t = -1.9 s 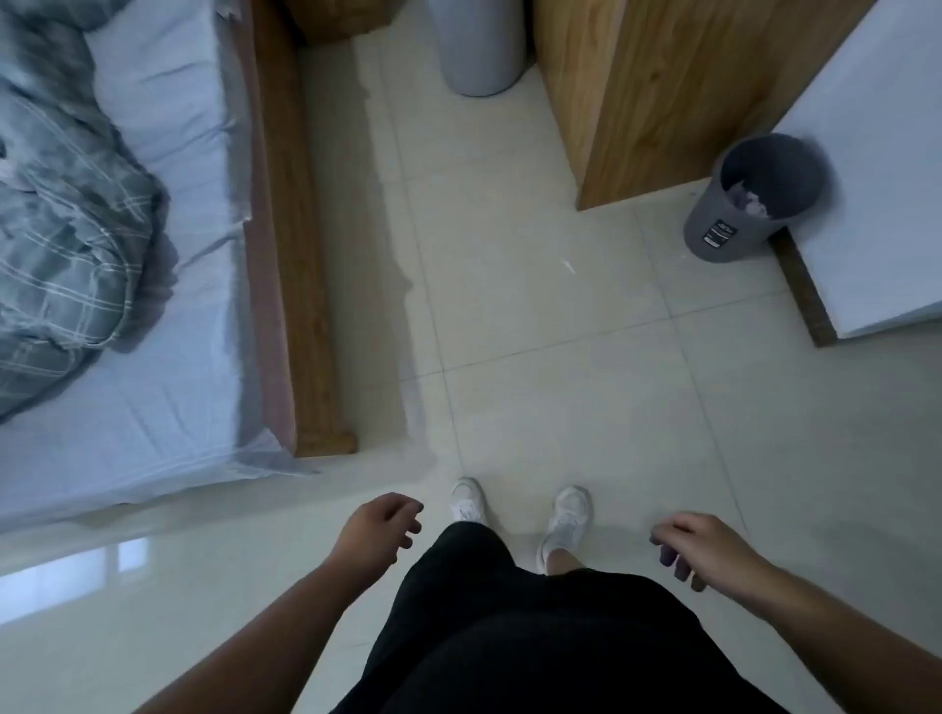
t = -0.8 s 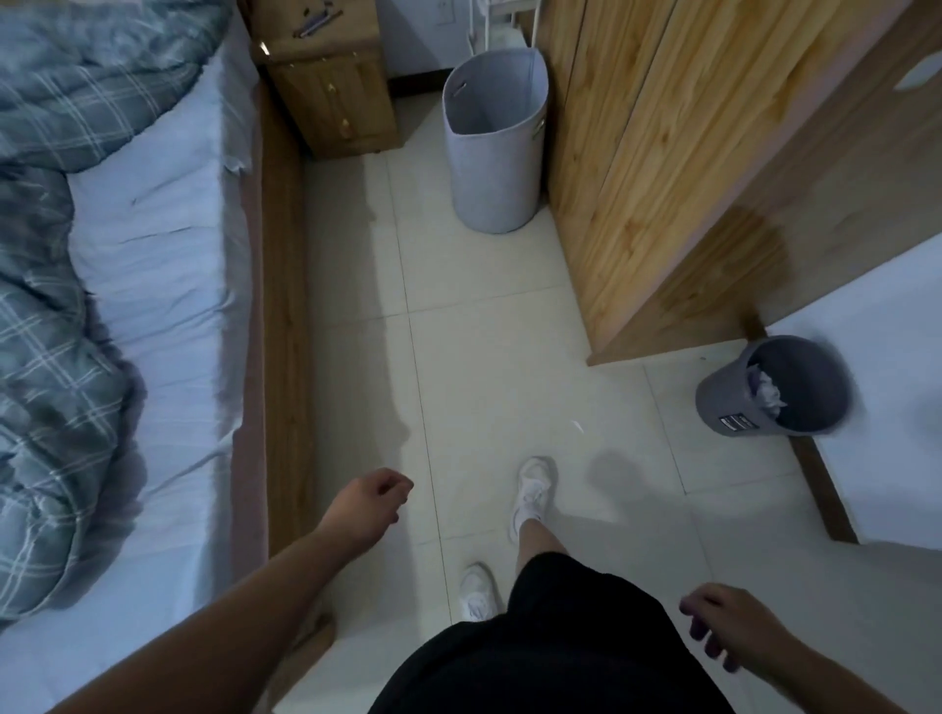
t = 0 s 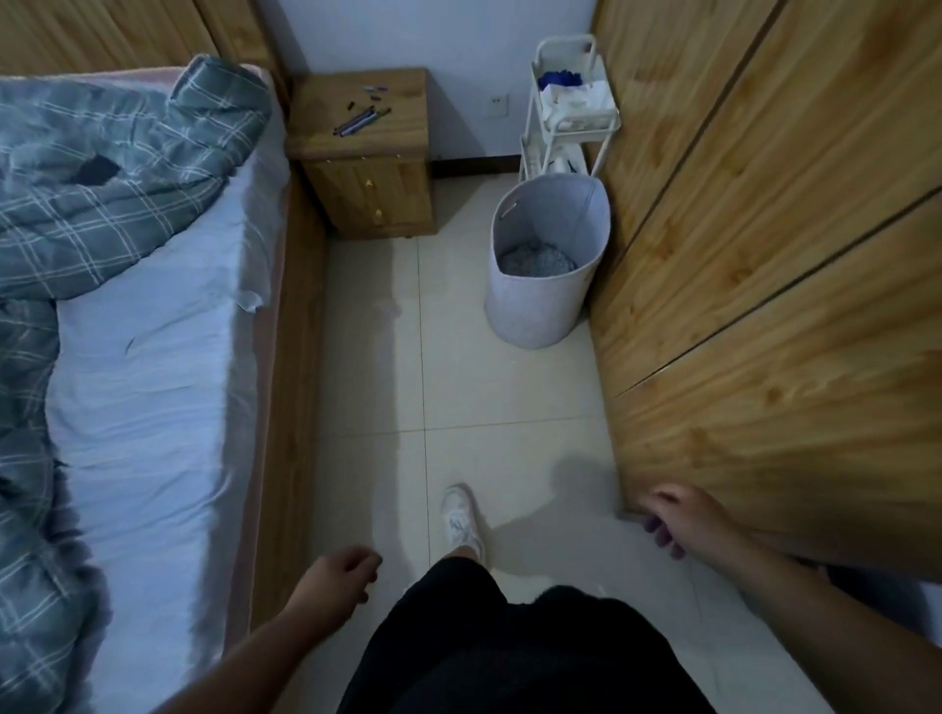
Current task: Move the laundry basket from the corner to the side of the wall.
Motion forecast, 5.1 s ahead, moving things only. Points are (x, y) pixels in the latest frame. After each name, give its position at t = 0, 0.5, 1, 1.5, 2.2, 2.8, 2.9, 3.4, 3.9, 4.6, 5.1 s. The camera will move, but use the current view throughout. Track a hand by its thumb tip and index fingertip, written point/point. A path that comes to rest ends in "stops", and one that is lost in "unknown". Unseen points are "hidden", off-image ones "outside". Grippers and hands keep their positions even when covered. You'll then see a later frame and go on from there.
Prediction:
gray fabric laundry basket: (543, 261) (543, 261) (543, 261) (543, 261) (542, 276) (542, 265) (544, 256) (545, 220) (532, 304) (457, 484) (497, 671)
left hand: (376, 560)/(380, 572) (395, 298)/(400, 303) (382, 274)/(381, 280) (435, 154)/(435, 167) (516, 202)/(508, 201) (512, 179)/(508, 186) (513, 163)/(508, 171) (556, 52)/(535, 87) (629, 144)/(595, 140) (622, 439)/(600, 411) outside
right hand: (649, 504)/(649, 522) (649, 427)/(646, 439) (606, 212)/(604, 220) (591, 223)/(583, 226) (583, 255)/(603, 273) (595, 247)/(593, 251) (601, 234)/(597, 237) (631, 188)/(618, 189) (545, 334)/(533, 321) (353, 589)/(353, 556) outside

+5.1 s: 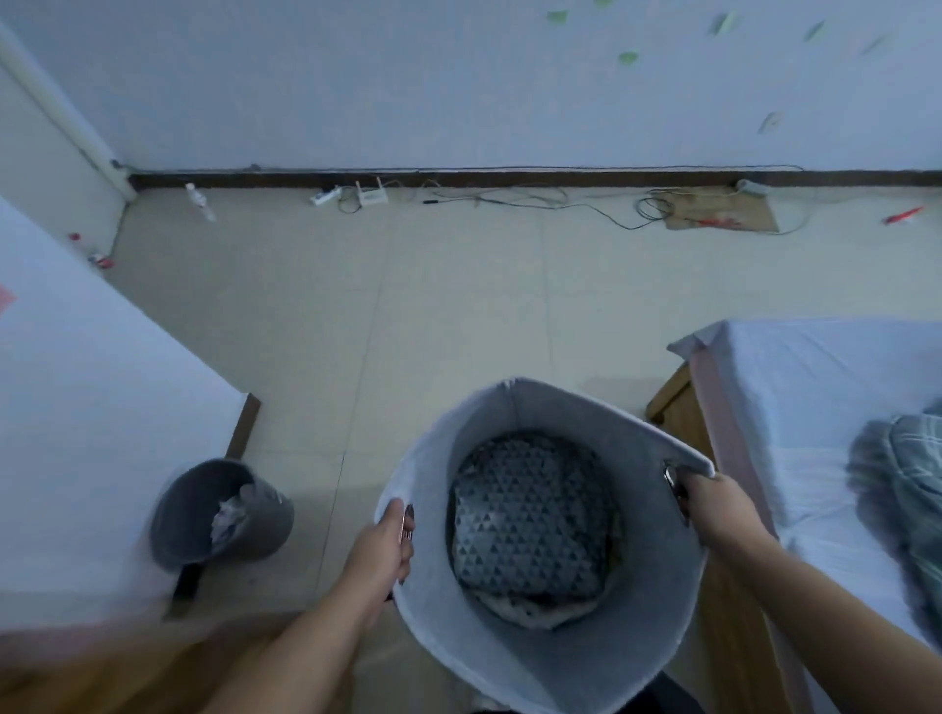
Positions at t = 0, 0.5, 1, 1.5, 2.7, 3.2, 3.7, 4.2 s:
gray fabric laundry basket: (542, 545) (549, 356) (507, 230) (473, 139) (423, 52) (409, 54) (407, 114) (407, 134)
left hand: (400, 501)/(414, 533) (434, 324)/(444, 344) (416, 212)/(427, 230) (398, 127)/(408, 144) (368, 45)/(376, 56) (360, 55)/(368, 63) (364, 111)/(371, 120) (373, 133)/(376, 143)
right hand: (685, 482)/(678, 511) (657, 333)/(645, 351) (593, 211)/(585, 223) (547, 125)/(540, 130) (475, 40)/(471, 48) (452, 43)/(448, 42) (444, 105)/(443, 108) (439, 125)/(438, 129)

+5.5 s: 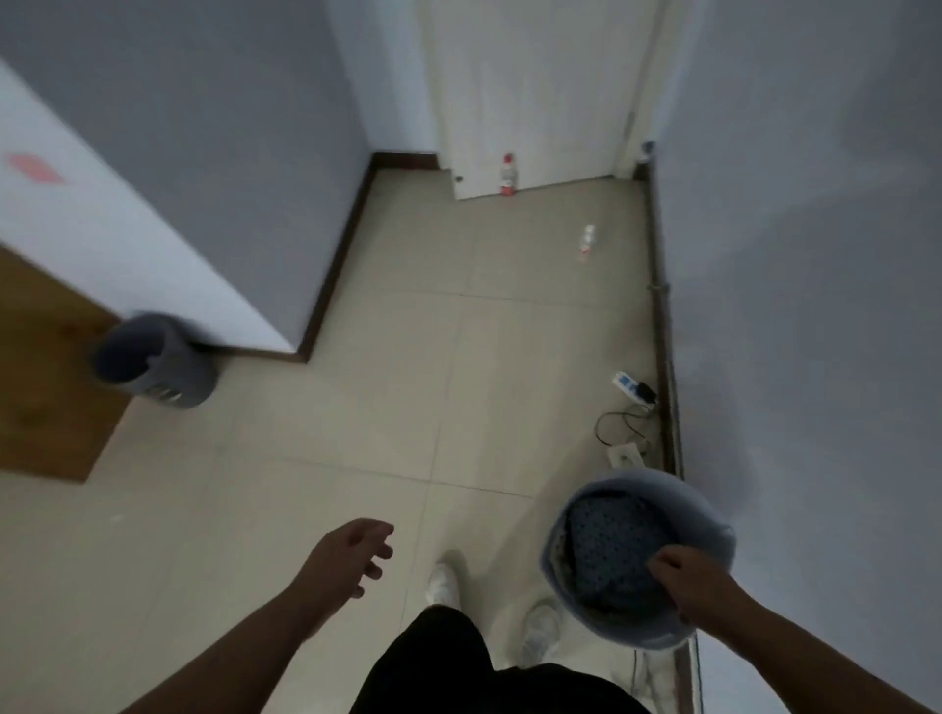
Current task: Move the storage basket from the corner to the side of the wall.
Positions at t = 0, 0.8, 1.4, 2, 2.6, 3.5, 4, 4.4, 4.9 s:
left hand: (383, 535)/(392, 541) outside outside outside outside outside outside outside outside
right hand: (653, 568)/(652, 587) (348, 596)/(353, 605) outside/(1, 584) outside outside outside outside outside outside

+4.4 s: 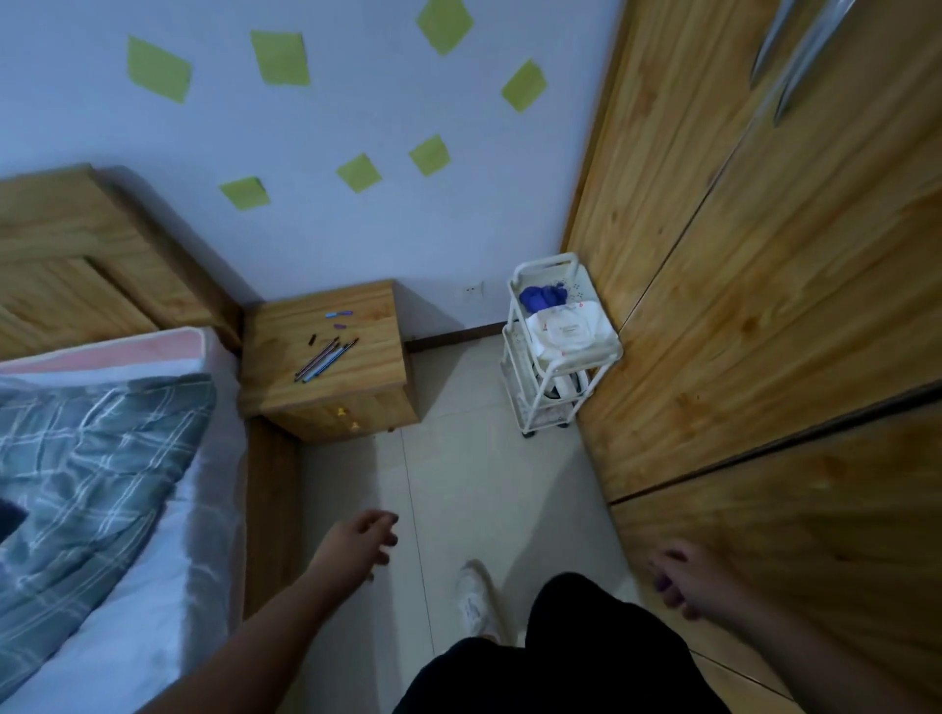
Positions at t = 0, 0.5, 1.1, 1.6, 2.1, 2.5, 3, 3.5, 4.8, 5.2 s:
white tiered storage basket cart: (558, 342) (558, 342) (558, 342) (558, 342) (548, 357) (550, 356) (566, 408) (552, 521) outside outside
left hand: (385, 519)/(397, 521) (422, 352)/(429, 359) (423, 287)/(427, 292) (518, 233)/(521, 238) (543, 266)/(546, 273) (555, 243)/(545, 254) (596, 271)/(585, 278) (644, 417)/(633, 419) outside outside
right hand: (656, 561)/(655, 577) (640, 450)/(638, 464) (610, 300)/(604, 310) (585, 340)/(577, 341) (591, 349)/(584, 344) (602, 355)/(596, 346) (608, 421)/(603, 406) (533, 581)/(539, 560) outside outside

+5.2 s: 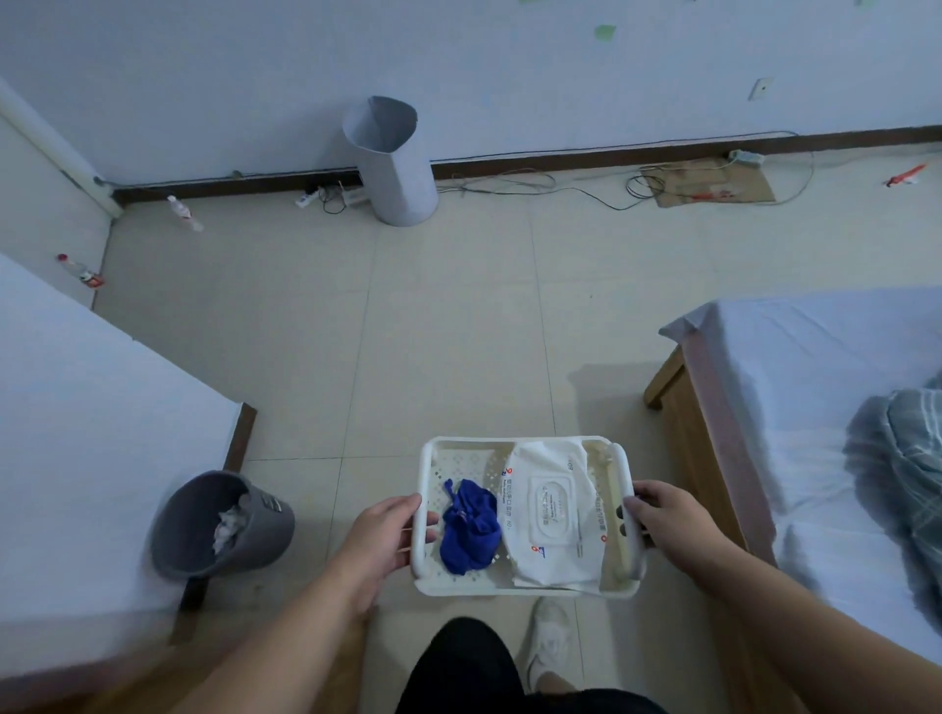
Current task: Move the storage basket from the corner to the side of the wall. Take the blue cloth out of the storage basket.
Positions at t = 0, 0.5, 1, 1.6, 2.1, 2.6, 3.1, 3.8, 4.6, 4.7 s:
white tiered storage basket cart: (528, 517) (482, 323) (477, 208) (473, 107) (471, 58) (470, 28) (466, 40) (474, 72) stops
blue cloth: (469, 527) (469, 527) (469, 527) (469, 527) (469, 527) (469, 527) (469, 527) (469, 527) (454, 95) (453, 94)
left hand: (415, 499)/(429, 507) (400, 323)/(410, 326) (408, 205)/(415, 211) (417, 114)/(424, 120) (422, 63)/(429, 68) (426, 35)/(432, 37) (429, 49)/(434, 51) (441, 78)/(445, 79) (424, 108)/(428, 110) (423, 107)/(426, 110)
right hand: (627, 500)/(616, 495) (557, 313)/(552, 309) (538, 208)/(533, 205) (522, 103)/(516, 101) (514, 56)/(511, 56) (509, 26)/(505, 28) (501, 35)/(496, 38) (508, 68)/(506, 72) (459, 97)/(457, 94) (458, 93)/(457, 93)

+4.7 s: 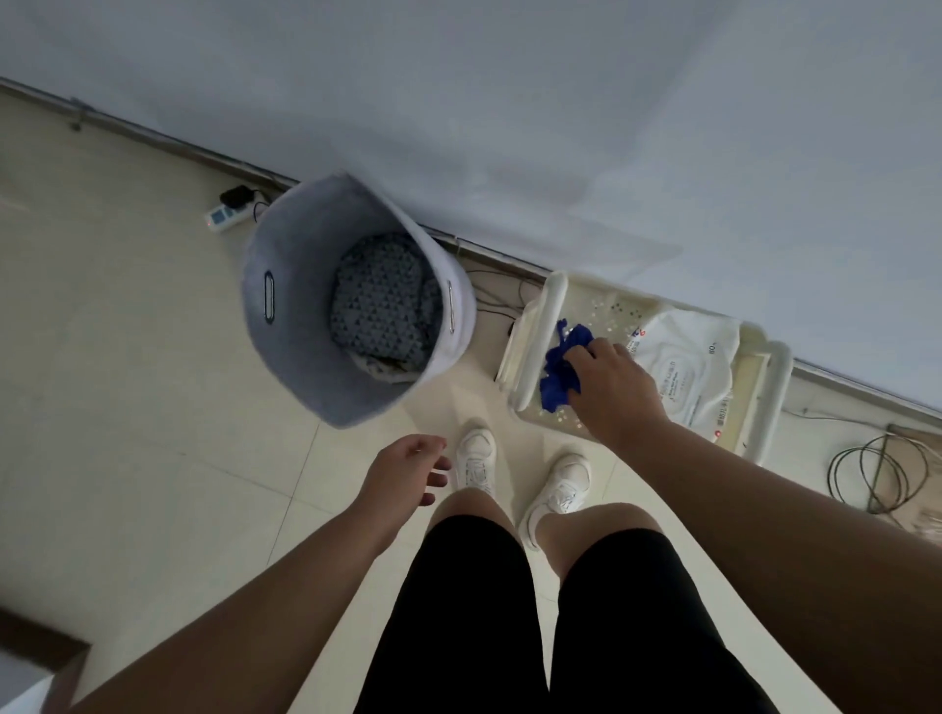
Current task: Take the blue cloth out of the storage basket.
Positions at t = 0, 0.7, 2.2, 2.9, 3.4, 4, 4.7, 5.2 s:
blue cloth: (562, 365) (824, 568) outside outside outside outside outside outside
left hand: (437, 444)/(447, 447) (398, 477)/(414, 493) outside outside outside outside outside outside
right hand: (575, 386)/(575, 361) (864, 591)/(822, 570) outside outside outside outside outside outside

